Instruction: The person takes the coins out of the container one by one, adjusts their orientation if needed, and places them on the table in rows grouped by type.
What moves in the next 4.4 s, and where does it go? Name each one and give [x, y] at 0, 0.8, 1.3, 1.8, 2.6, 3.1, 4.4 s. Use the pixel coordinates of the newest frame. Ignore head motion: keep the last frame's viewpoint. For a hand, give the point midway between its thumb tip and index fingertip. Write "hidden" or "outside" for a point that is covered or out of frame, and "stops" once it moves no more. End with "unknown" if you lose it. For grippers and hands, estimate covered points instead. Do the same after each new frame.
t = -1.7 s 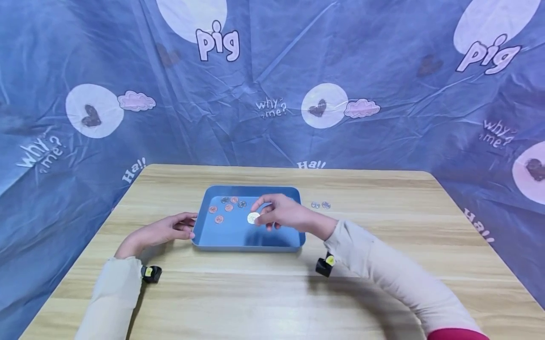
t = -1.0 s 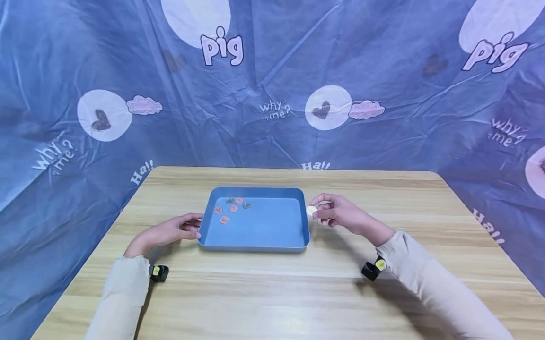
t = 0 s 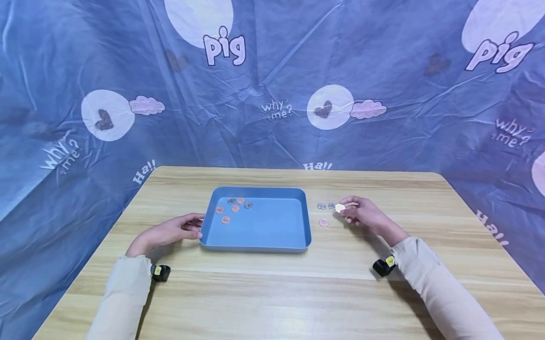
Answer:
right hand: [348, 210] [352, 207] [349, 208] [350, 208] [350, 191] [323, 181] [244, 187]

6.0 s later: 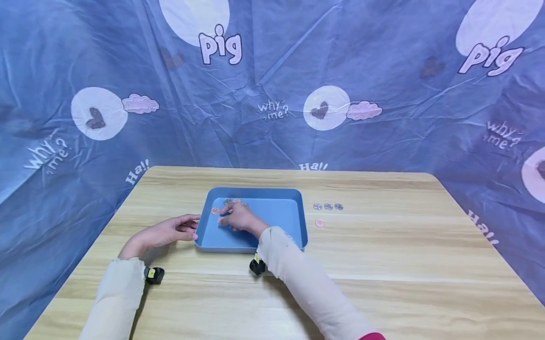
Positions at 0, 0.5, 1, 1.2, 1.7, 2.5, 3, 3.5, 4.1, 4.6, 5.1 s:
copper coin: [221, 221] [222, 221] [223, 223] [223, 223] [224, 222] [231, 210] [264, 199] [303, 191] [330, 202] [336, 218] [333, 223]
right hand: [222, 221] [223, 222] [225, 228] [225, 229] [225, 225] [233, 210] [267, 199] [307, 191] [337, 203] [341, 219] [338, 224]

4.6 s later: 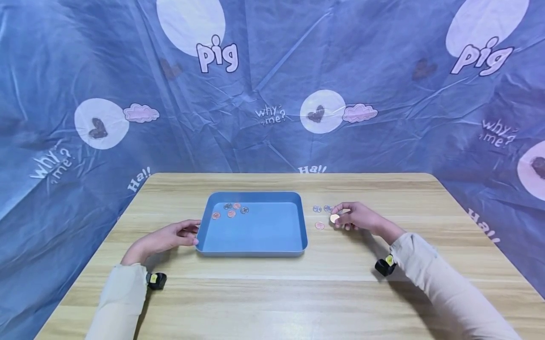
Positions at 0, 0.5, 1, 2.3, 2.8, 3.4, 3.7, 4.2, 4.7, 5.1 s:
right hand: [340, 220] [337, 226] [337, 226] [328, 196] [291, 186] [260, 188] [256, 192] [247, 200] [247, 205] [247, 209]

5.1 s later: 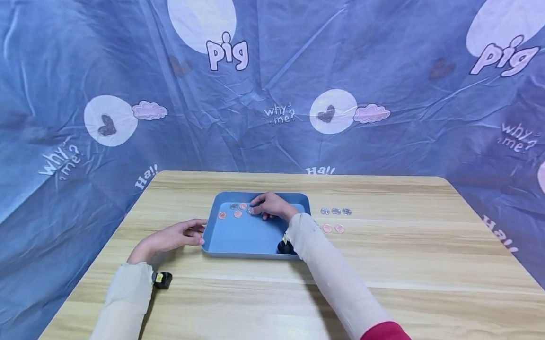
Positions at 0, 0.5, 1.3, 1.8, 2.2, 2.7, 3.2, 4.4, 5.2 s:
silver coin: [251, 211] [251, 211] [254, 216] [254, 217] [254, 220] [255, 218] [256, 216] [302, 184] [356, 200]
right hand: [254, 210] [254, 212] [257, 218] [257, 220] [258, 222] [260, 221] [261, 217] [308, 185] [365, 200]

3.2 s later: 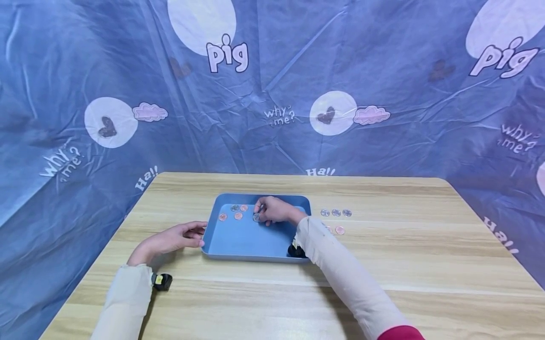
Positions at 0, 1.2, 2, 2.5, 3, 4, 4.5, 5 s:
silver coin: [256, 217] [302, 185] [356, 201] [360, 210] [359, 212] stops
right hand: [261, 218] [307, 186] [365, 201] [366, 211] [365, 214] [367, 216] [379, 188] [352, 168]

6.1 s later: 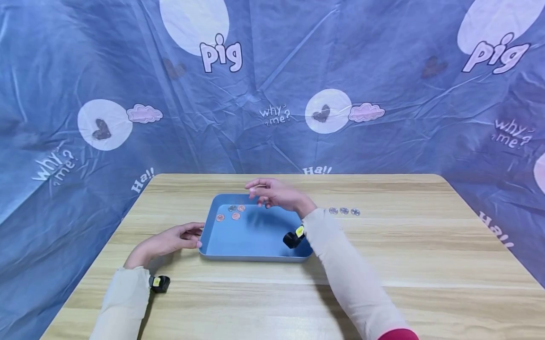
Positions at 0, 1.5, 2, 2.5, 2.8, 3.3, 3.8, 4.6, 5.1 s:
copper coin: [235, 216] [235, 216] [236, 216] [238, 219] [240, 218] [243, 206] [263, 208] [327, 213] [350, 223]
right hand: [252, 190] [240, 219] [239, 219] [242, 221] [244, 219] [246, 208] [267, 210] [335, 216] [357, 225]

